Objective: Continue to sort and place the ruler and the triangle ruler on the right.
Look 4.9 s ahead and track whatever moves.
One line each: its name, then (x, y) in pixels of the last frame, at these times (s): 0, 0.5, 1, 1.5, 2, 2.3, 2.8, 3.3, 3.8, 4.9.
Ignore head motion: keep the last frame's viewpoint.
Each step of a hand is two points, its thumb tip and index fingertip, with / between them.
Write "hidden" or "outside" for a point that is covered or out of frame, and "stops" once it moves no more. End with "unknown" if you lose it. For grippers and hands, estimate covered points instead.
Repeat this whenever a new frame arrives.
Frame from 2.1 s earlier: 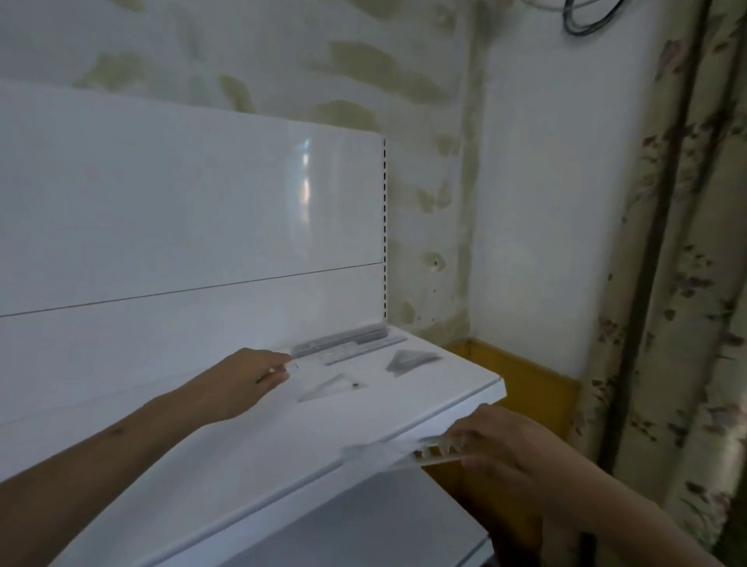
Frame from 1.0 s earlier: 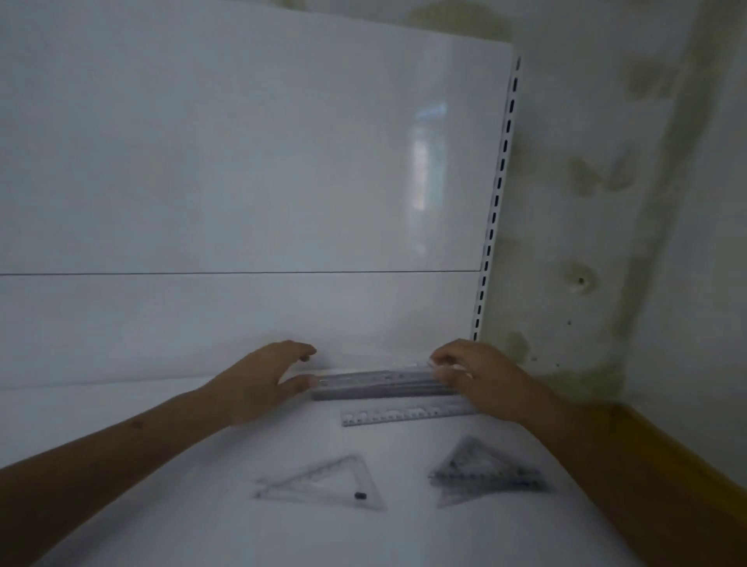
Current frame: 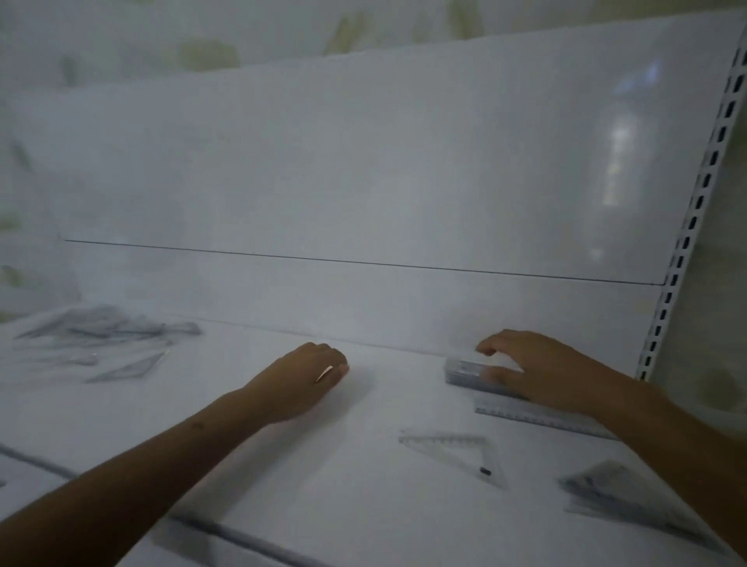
small clear triangle ruler with black numbers: hidden hidden hidden hidden hidden hidden (54, 327) (72, 341) (109, 338) outside
clear triangle ruler with black dot: hidden hidden hidden hidden hidden hidden (76, 324) (89, 327) (97, 315) (613, 466)
left hand: (344, 366)/(348, 364) outside outside (64, 330)/(90, 316) (79, 338)/(112, 335) (73, 320)/(94, 325) (68, 308)/(89, 309) (78, 336)/(98, 307) (85, 330)/(112, 309) (612, 513)/(619, 451)
right hand: (481, 370)/(474, 348) (82, 451)/(120, 399) (39, 386)/(56, 358) (118, 341)/(131, 328) (113, 334)/(103, 331) (56, 329)/(54, 330) (74, 321)/(60, 322) (77, 320)/(78, 314) (128, 328)/(123, 322) outside

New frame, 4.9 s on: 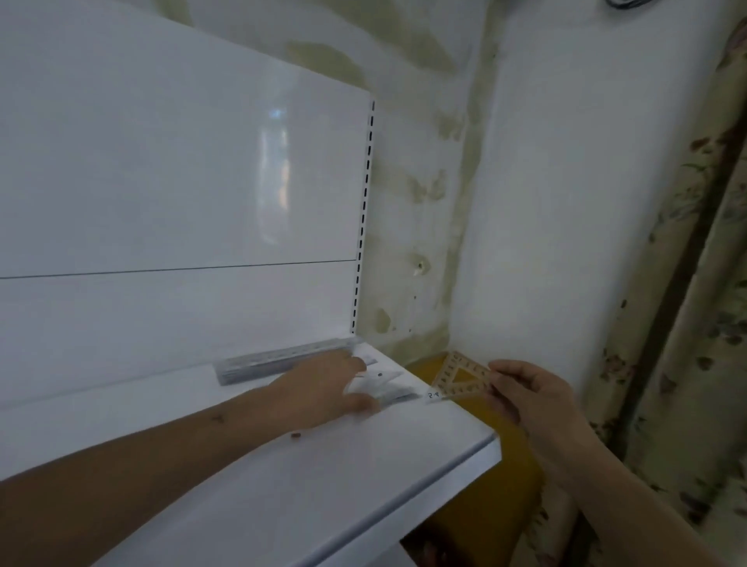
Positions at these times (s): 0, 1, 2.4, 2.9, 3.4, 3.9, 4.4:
small clear triangle ruler with black numbers: (456, 378) (378, 387) hidden hidden hidden hidden hidden
left hand: (387, 400)/(373, 367) (248, 441)/(204, 404) unknown
right hand: (492, 378)/(486, 368) (394, 374)/(386, 369) unknown

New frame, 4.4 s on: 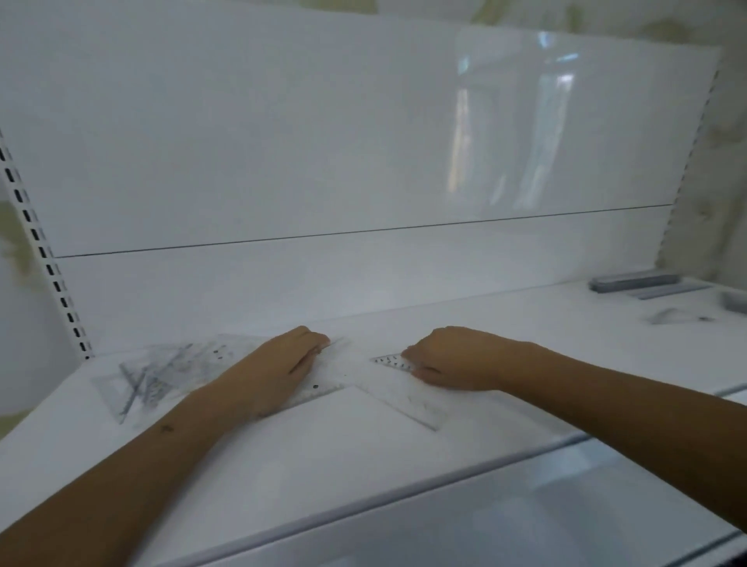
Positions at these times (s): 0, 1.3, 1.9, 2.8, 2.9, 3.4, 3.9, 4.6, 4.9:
small clear triangle ruler with black numbers: (397, 362) outside outside outside (742, 300) outside hidden hidden hidden
clear triangle ruler with black dot: (327, 348) (682, 315) outside hidden hidden hidden hidden hidden hidden
left hand: (316, 350)/(329, 342) (708, 325)/(692, 299) outside (628, 277)/(604, 278) (605, 300)/(576, 292) (614, 293)/(592, 291) (543, 382)/(501, 367) (206, 366)/(200, 362) (249, 345)/(241, 338)
right hand: (416, 366)/(427, 368) outside outside outside/(718, 280) outside/(718, 283) outside/(721, 266) (603, 351)/(558, 319) (345, 393)/(311, 389) (278, 356)/(258, 346)

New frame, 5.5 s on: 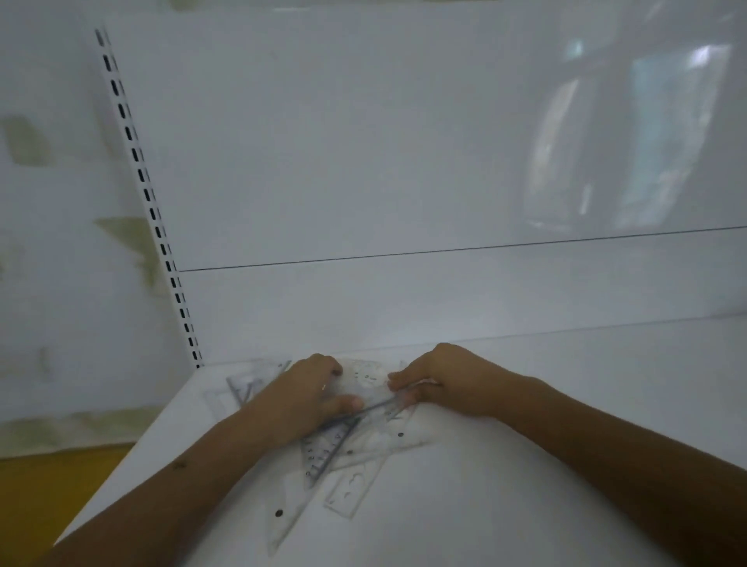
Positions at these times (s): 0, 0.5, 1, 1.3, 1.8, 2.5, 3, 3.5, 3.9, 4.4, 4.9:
clear stencil ruler: (368, 397) (381, 401) (407, 382) (423, 362) (710, 394) outside outside outside outside outside outside
clear triangle ruler with black dot: hidden hidden (354, 393) (358, 362) (474, 339) outside outside outside outside outside outside
left hand: (366, 402)/(348, 370) (374, 415)/(360, 374) (344, 386)/(367, 382) (338, 369)/(351, 370) (475, 336)/(446, 353) outside outside outside outside outside outside
right hand: (401, 397)/(388, 381) (430, 383)/(413, 381) (476, 359)/(450, 363) (520, 338)/(481, 339) outside outside outside outside outside outside outside

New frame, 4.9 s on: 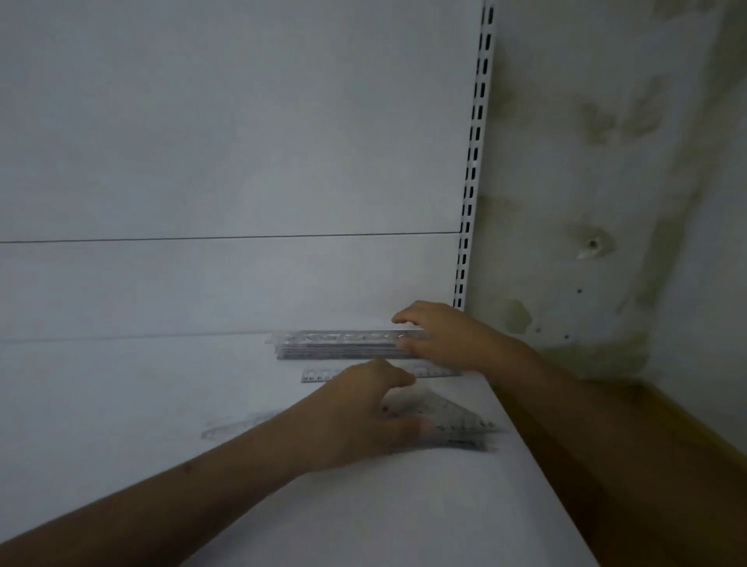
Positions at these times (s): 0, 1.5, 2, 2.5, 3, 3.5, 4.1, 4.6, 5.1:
left hand: (429, 416)/(420, 379) outside outside outside outside outside outside outside outside
right hand: (394, 339)/(391, 316) outside outside outside outside outside outside outside outside

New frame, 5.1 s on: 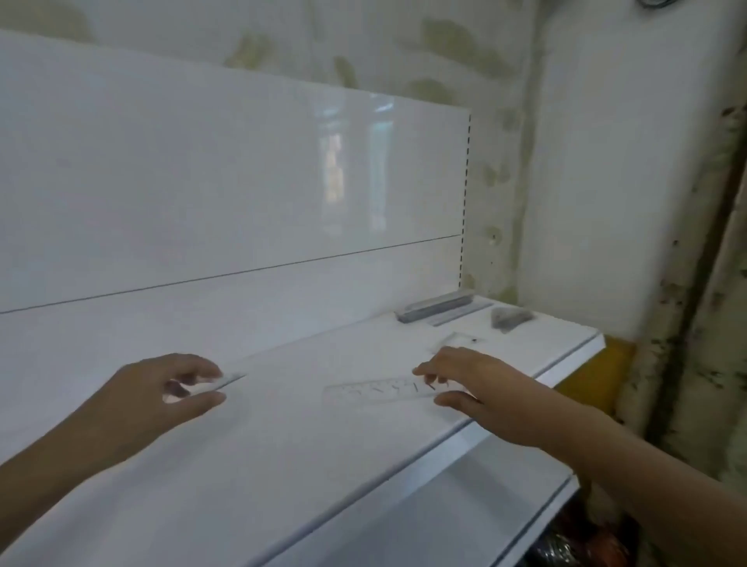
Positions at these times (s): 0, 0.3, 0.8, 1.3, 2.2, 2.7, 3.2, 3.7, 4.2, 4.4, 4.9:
clear stencil ruler: (388, 390) (547, 349) (559, 295) (462, 288) (431, 304) (436, 300) hidden hidden hidden hidden hidden
clear triangle ruler with black dot: (210, 383) (408, 356) (484, 307) (499, 296) (517, 307) (521, 304) hidden hidden hidden hidden hidden
clear straight ruler: hidden hidden hidden hidden hidden hidden outside outside outside outside (84, 418)
left hand: (225, 400)/(222, 385) (413, 372)/(400, 344) (485, 319)/(474, 298) (515, 305)/(488, 296) (524, 316)/(494, 298) (504, 295)/(480, 287) (314, 430)/(296, 426) outside outside outside outside
right hand: (430, 393)/(407, 370) (572, 358)/(561, 338) (585, 306)/(576, 296) (498, 286)/(490, 282) (453, 300)/(440, 296) (450, 291)/(435, 284) (349, 351)/(320, 342) (87, 502)/(43, 469) outside (30, 438)/(17, 447) (123, 413)/(116, 415)

